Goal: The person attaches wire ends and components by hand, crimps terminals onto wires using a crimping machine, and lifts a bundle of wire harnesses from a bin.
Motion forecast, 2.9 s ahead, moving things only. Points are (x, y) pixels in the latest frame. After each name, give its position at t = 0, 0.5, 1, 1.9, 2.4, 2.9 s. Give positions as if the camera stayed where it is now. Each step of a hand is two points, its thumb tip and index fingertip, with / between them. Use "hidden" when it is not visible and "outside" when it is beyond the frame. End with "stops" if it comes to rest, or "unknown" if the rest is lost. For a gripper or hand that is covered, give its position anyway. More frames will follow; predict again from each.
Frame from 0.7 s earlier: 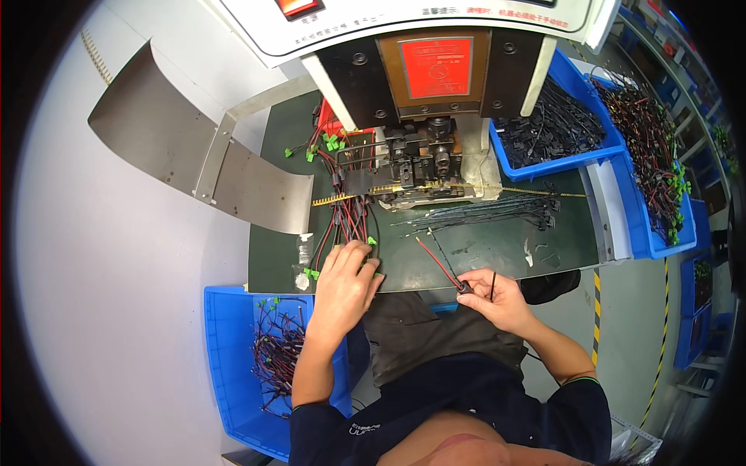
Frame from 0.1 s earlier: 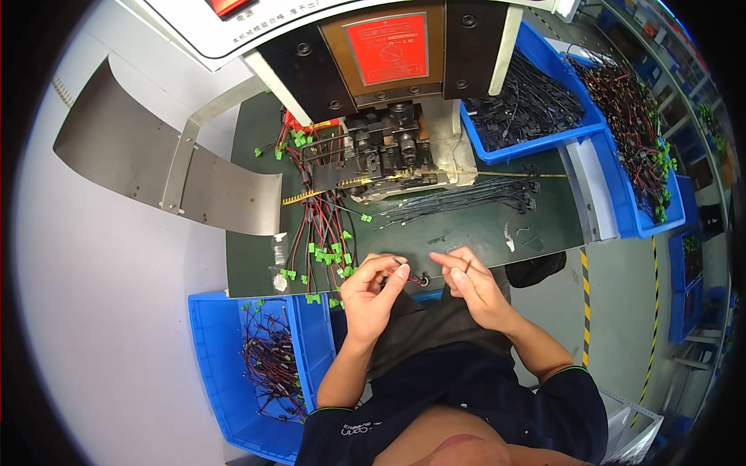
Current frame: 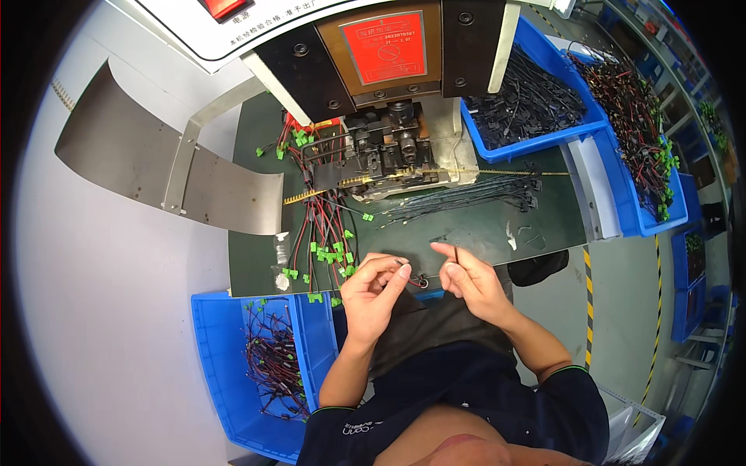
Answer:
short black sleeve tube: (456, 255) (441, 259) (434, 252) (411, 274) hidden hidden
right hand: (444, 270)/(432, 256) (418, 273)/(417, 273) (431, 260)/(422, 263) (416, 277)/(415, 272) (418, 275)/(417, 271) (414, 264)/(408, 268)

